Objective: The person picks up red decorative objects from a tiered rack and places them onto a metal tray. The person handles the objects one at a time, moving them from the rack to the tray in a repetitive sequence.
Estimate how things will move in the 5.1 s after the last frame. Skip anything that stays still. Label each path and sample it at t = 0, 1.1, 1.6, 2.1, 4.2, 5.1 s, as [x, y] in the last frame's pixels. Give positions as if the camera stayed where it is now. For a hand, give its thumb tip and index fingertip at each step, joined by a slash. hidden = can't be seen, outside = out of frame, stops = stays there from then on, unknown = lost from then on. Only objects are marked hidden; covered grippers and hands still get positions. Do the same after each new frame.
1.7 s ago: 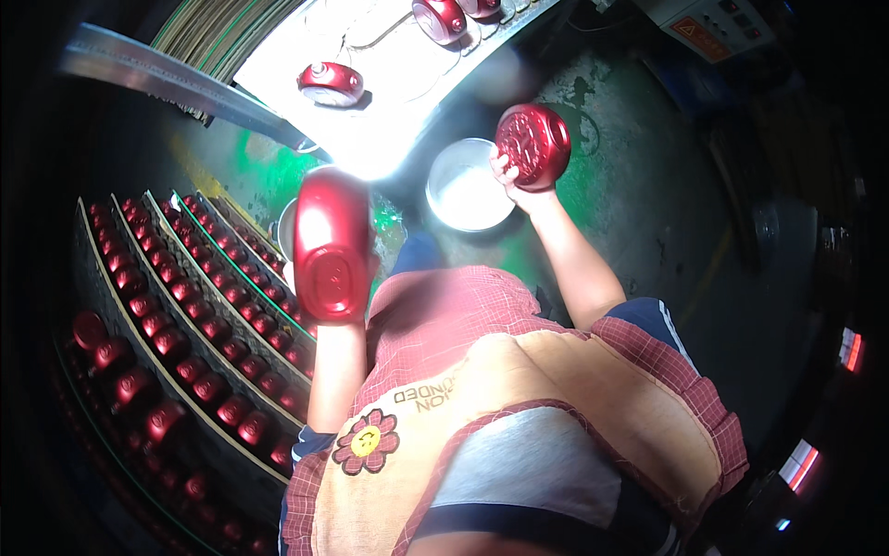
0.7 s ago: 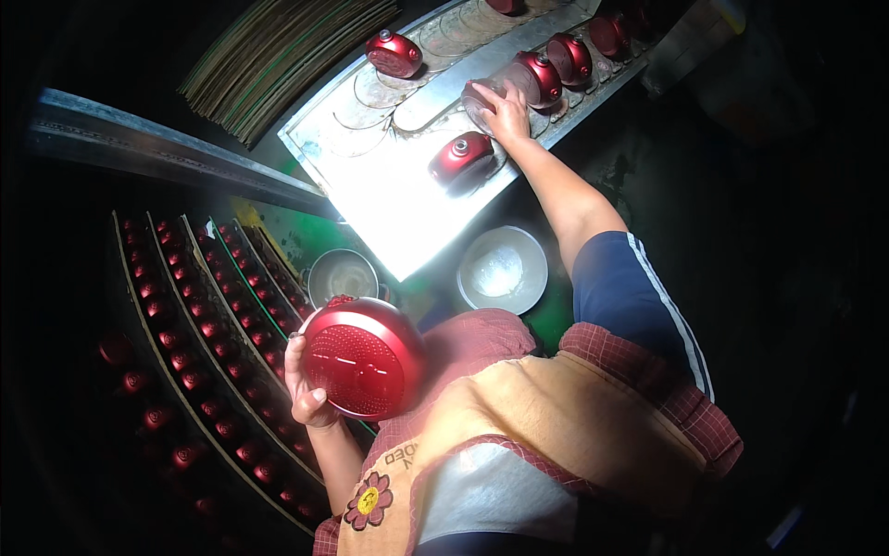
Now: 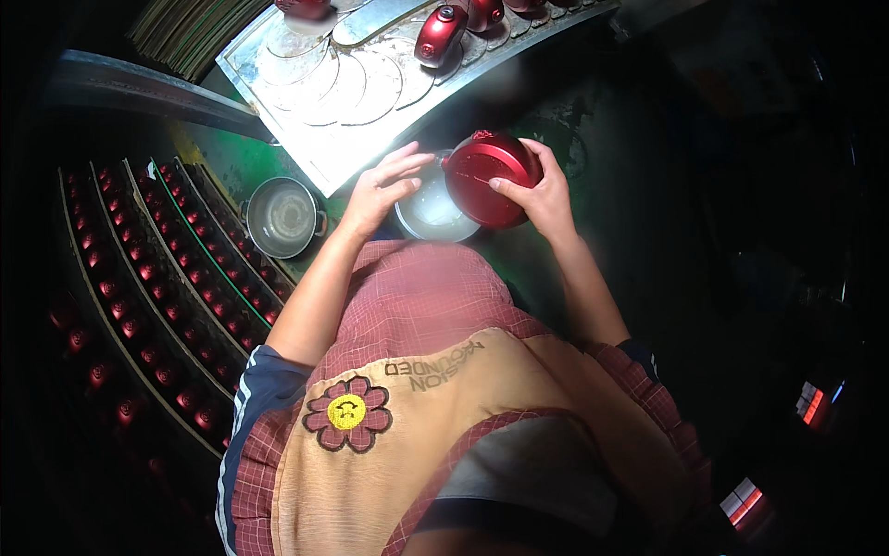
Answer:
red round flat bottle: [492, 179] [499, 160] [461, 146] [461, 50] hidden hidden
red round flat bottle: hidden hidden hidden hidden [211, 522] [242, 497]
red round flat bottle: hidden hidden hidden hidden [159, 494] [251, 440]
left hand: [416, 186]/[427, 157] [363, 226]/[361, 204] [442, 145]/[449, 117] [468, 36]/[464, 29] [208, 517]/[202, 528] [237, 524]/[217, 506]
right hand: [493, 181]/[519, 142] [516, 134]/[498, 131] [486, 120]/[443, 116] [526, 177]/[518, 179] [169, 474]/[154, 482] [254, 430]/[236, 385]

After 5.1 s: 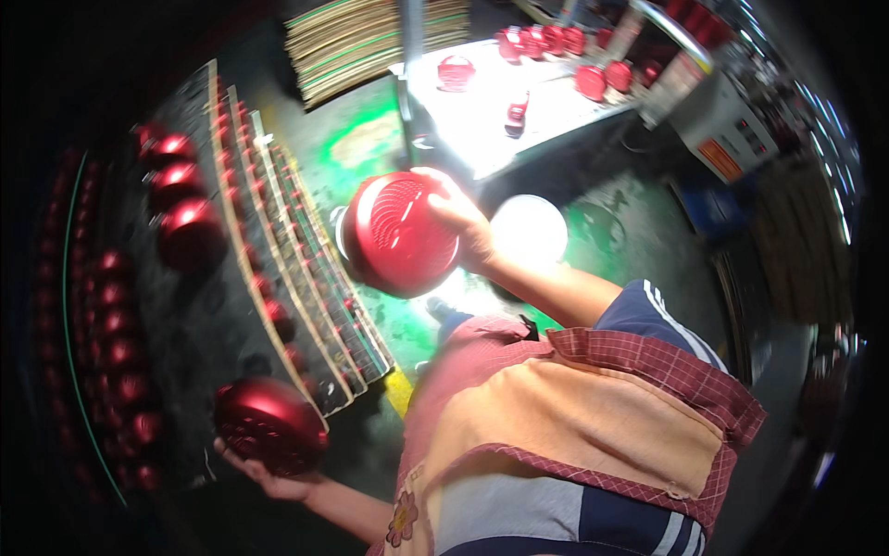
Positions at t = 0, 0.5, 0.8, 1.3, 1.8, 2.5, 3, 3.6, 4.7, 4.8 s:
red round flat bottle: [271, 425] [496, 194] [527, 162] [540, 138] [500, 91] [525, 85] [547, 88] [553, 81] hidden hidden
red round flat bottle: [403, 234] [560, 187] [586, 163] [593, 143] [556, 78] [588, 68] [588, 68] [588, 68] hidden hidden
left hand: [243, 463]/[216, 435] [485, 183]/[504, 172] [511, 152]/[538, 152] [529, 120]/[540, 127] [495, 92]/[483, 71] [542, 105]/[533, 78] [548, 114]/[543, 91] [466, 220]/[458, 217] [380, 386]/[373, 369] [325, 429]/[312, 414]
right hand: [431, 197]/[416, 172] [568, 174]/[550, 175] [586, 159]/[565, 158] [611, 134]/[599, 133] [548, 87]/[549, 72] [575, 101]/[578, 84] [542, 98]/[555, 85] [547, 92]/[567, 86] [335, 245]/[322, 236] [263, 258]/[244, 249]

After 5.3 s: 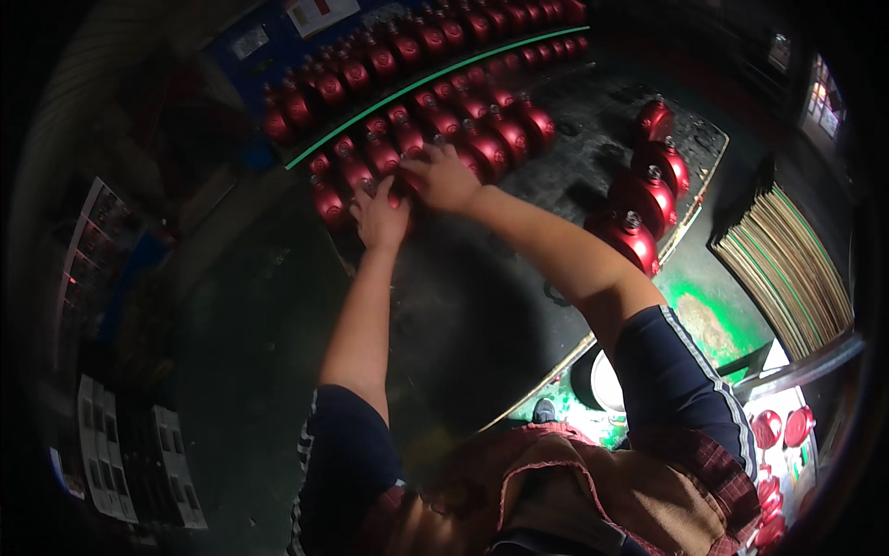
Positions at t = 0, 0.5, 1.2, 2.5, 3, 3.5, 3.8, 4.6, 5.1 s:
red round flat bottle: [386, 203] [367, 270] [571, 494] [737, 483] [772, 438] [773, 436] [772, 460] hidden hidden
red round flat bottle: [424, 181] [423, 197] [625, 503] [723, 521] [775, 463] [788, 475] [788, 475] hidden hidden
red round flat bottle: hidden hidden [764, 419] [764, 419] [764, 419] [782, 456] [787, 465] hidden hidden
left hand: [407, 200]/[388, 176] [368, 278]/[345, 251] [547, 449]/[581, 436] [727, 473]/[719, 474] [751, 422]/[760, 400] [745, 449]/[759, 440] [747, 457]/[760, 453] [640, 488]/[648, 482] [335, 208]/[327, 185]
right hand: [419, 190]/[404, 161] [423, 212]/[410, 175] [639, 506]/[645, 477] [723, 532]/[726, 522] [763, 458]/[777, 454] [754, 457]/[771, 455] [755, 457]/[768, 463] [701, 449]/[708, 441] [528, 271]/[522, 243]

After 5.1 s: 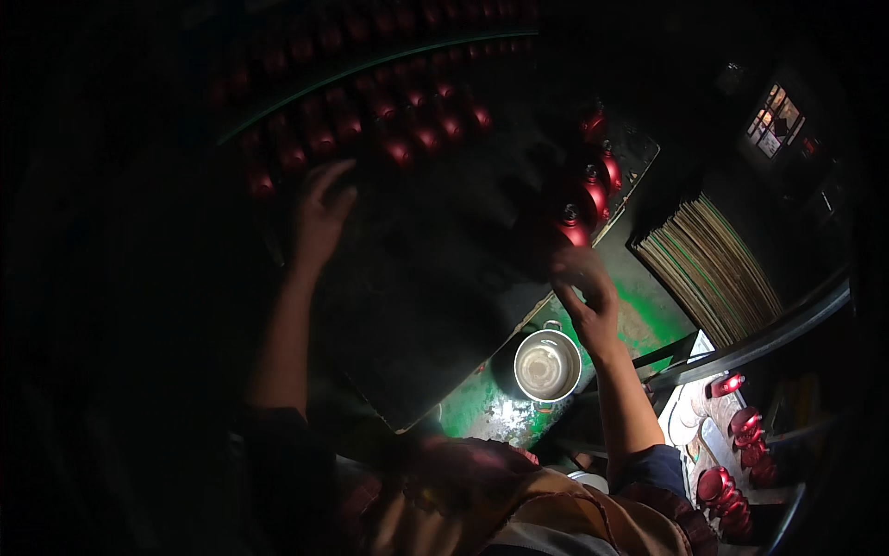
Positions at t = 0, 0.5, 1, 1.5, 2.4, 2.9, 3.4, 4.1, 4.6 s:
red round flat bottle: [258, 178] [263, 164] [269, 251] [593, 413] [678, 486] [672, 488] [675, 499] [718, 487] [716, 486]
red round flat bottle: [396, 147] [389, 144] [418, 184] [690, 434] [656, 532] [661, 535] [673, 526] [717, 491] [728, 496]
left hand: [350, 197]/[346, 169] [286, 168]/[275, 148] [249, 253]/[236, 227] [579, 389]/[594, 359] [680, 469]/[677, 493] [675, 472]/[671, 480] [688, 484]/[678, 495] [719, 476]/[720, 468] [715, 479]/[724, 487]
right hand: [556, 290]/[558, 264] [381, 163]/[370, 127] [422, 211]/[430, 158] [698, 439]/[704, 416] [666, 535]/[675, 514] [676, 545]/[678, 536] [692, 533]/[694, 523] [726, 487]/[736, 483] [710, 491]/[720, 474]

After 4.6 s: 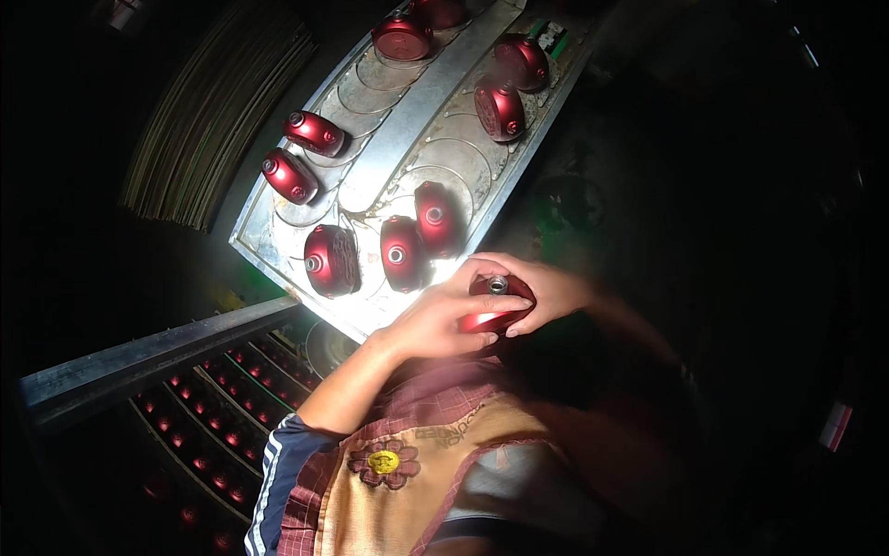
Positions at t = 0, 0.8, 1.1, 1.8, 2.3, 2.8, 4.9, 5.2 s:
red round flat bottle: [496, 304] [479, 105] [479, 126] hidden hidden hidden hidden hidden
left hand: [476, 341]/[503, 311] [442, 205]/[439, 183] [429, 218]/[427, 201] [463, 418]/[464, 406] outside outside outside outside
right hand: [503, 332]/[470, 267] [469, 120]/[492, 96] [483, 150]/[509, 123] [506, 301]/[498, 284] [396, 499]/[384, 493] outside outside [456, 529]/[433, 501]

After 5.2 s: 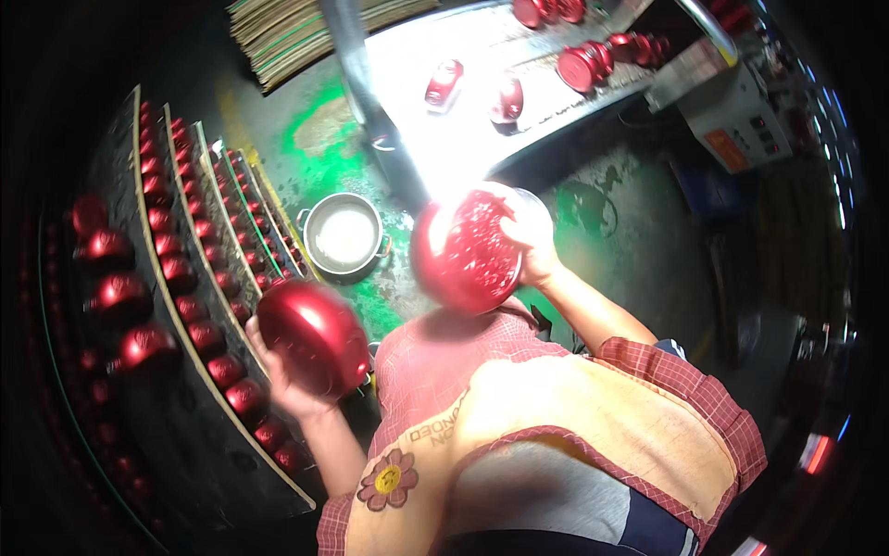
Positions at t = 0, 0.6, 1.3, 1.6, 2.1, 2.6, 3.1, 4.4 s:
red round flat bottle: [313, 338] [520, 140] [536, 167] [539, 130] [518, 73] [556, 71] hidden hidden
red round flat bottle: [468, 252] [620, 145] [672, 74] [682, 26] [692, 8] [692, 8] [692, 8] hidden
red round flat bottle: [507, 99] [507, 99] [507, 99] [507, 99] [533, 66] [582, 55] [616, 54] hidden
left hand: [264, 361]/[255, 315] [498, 123]/[541, 134] [525, 145]/[528, 148] [535, 120]/[504, 109] [529, 85]/[520, 63] [550, 73]/[553, 56] [554, 189]/[546, 183] [349, 533]/[339, 529]
right hand: [507, 228]/[484, 193] [609, 170]/[576, 157] [658, 109]/[651, 97] [612, 55]/[615, 39] [580, 54]/[584, 29] [590, 50]/[607, 31] [580, 61]/[591, 45] [279, 441]/[268, 446]

